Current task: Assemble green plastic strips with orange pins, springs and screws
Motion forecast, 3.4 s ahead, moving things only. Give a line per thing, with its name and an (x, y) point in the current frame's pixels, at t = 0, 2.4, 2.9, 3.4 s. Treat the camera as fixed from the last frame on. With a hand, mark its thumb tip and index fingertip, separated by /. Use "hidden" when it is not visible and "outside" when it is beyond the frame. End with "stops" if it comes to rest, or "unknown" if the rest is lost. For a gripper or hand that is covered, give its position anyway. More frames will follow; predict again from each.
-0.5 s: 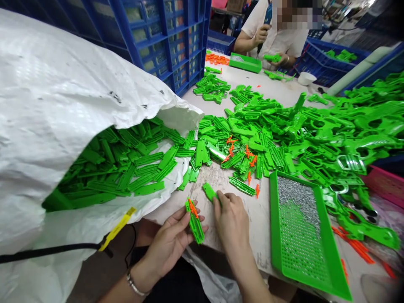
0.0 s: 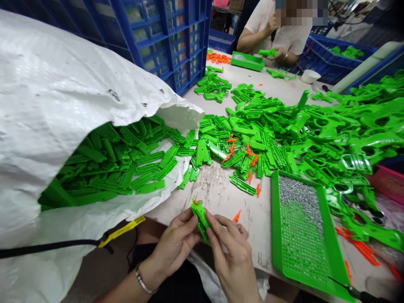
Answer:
green ribbed plastic strip: (201, 224) (283, 297) (280, 301) (279, 301)
orange pin with spring: (196, 203) (291, 268) (293, 281) (295, 286)
green plastic cover strip: (201, 217) (293, 295) (289, 299) (289, 299)
dark blue electric screwdriver: (372, 299) hidden hidden outside
left hand: (199, 218)/(201, 208) outside/(299, 293) outside outside

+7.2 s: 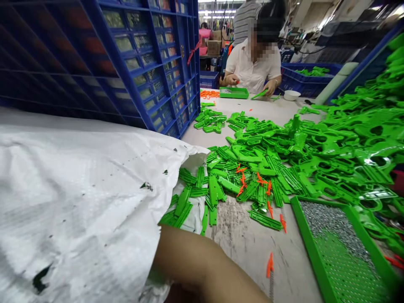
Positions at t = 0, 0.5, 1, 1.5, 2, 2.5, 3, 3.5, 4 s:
orange pin with spring: (270, 265) (270, 265) (270, 265) (270, 265) (268, 263) (266, 262) (264, 260) (272, 257) (252, 274)
green ribbed plastic strip: hidden hidden hidden hidden (227, 235) (249, 281) (248, 296) outside outside

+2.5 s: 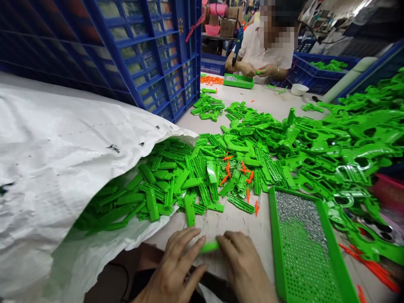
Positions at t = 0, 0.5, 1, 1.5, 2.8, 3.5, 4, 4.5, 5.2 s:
orange pin with spring: (233, 237) (231, 236) (237, 233) (214, 242) (208, 239) (212, 238) (226, 231) (265, 260) (268, 267)
green ribbed plastic strip: (209, 247) (206, 258) (217, 265) (216, 264) (212, 255) (219, 257) (242, 265) (272, 300) (271, 299)
green plastic cover strip: (189, 210) (189, 210) (189, 210) (189, 210) (224, 241) (218, 251) (240, 259) (268, 295) (268, 295)
left hand: (197, 262)/(208, 241) (212, 254)/(213, 246) (213, 255)/(219, 247) (218, 262)/(221, 246) (210, 252)/(212, 238) (222, 262)/(224, 248) (242, 253)/(243, 250) (291, 295)/(287, 287) (293, 298)/(287, 293)
right hand: (224, 247)/(213, 238) (234, 243)/(234, 243) (241, 246)/(237, 238) (222, 262)/(212, 247) (229, 257)/(224, 237) (226, 281)/(216, 262) (247, 294)/(249, 294) unknown

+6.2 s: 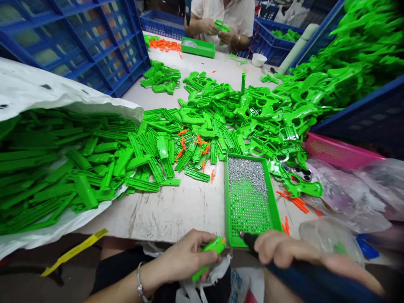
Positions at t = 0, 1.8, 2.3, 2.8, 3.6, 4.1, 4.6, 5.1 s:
dark blue electric screwdriver: (303, 276) hidden hidden hidden hidden hidden (261, 256) (261, 256)
green ribbed plastic strip: (143, 185) (143, 185) (143, 185) (168, 213) (163, 214) (163, 233) (166, 232) (165, 227)
orange pin with spring: (213, 175) (213, 175) (213, 175) (213, 175) (189, 200) (185, 207) (180, 210) (167, 213)

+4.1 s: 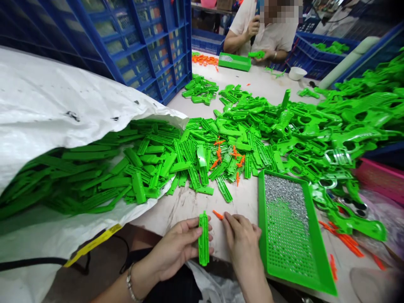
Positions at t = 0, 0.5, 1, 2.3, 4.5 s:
dark blue electric screwdriver: hidden (331, 297) (331, 297) (331, 297) outside
green ribbed plastic strip: (203, 239) (206, 238) (205, 233) (201, 227) (244, 265)
orange pin with spring: (218, 215) (216, 218) (206, 218) (197, 209) (255, 241)
green plastic cover strip: (205, 190) (205, 190) (205, 190) (200, 222) (250, 262)
left hand: (204, 230)/(209, 221) (204, 231)/(210, 218) (207, 232)/(211, 220) (201, 226)/(203, 215) (268, 262)/(268, 252)
right hand: (226, 220)/(221, 215) (221, 228)/(215, 220) (213, 240)/(205, 227) (211, 245)/(205, 226) outside

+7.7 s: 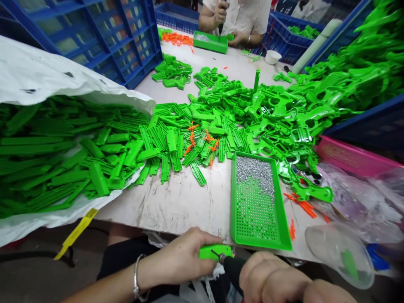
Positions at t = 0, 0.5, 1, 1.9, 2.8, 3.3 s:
green ribbed plastic strip: (198, 174) (198, 174) (198, 174) (198, 174) (196, 175) (161, 216)
green ribbed plastic strip: (165, 167) (165, 167) (160, 180) (146, 208) (155, 220) (154, 219)
green ribbed plastic strip: (175, 161) (175, 161) (175, 161) (172, 184) (155, 219) (153, 217)

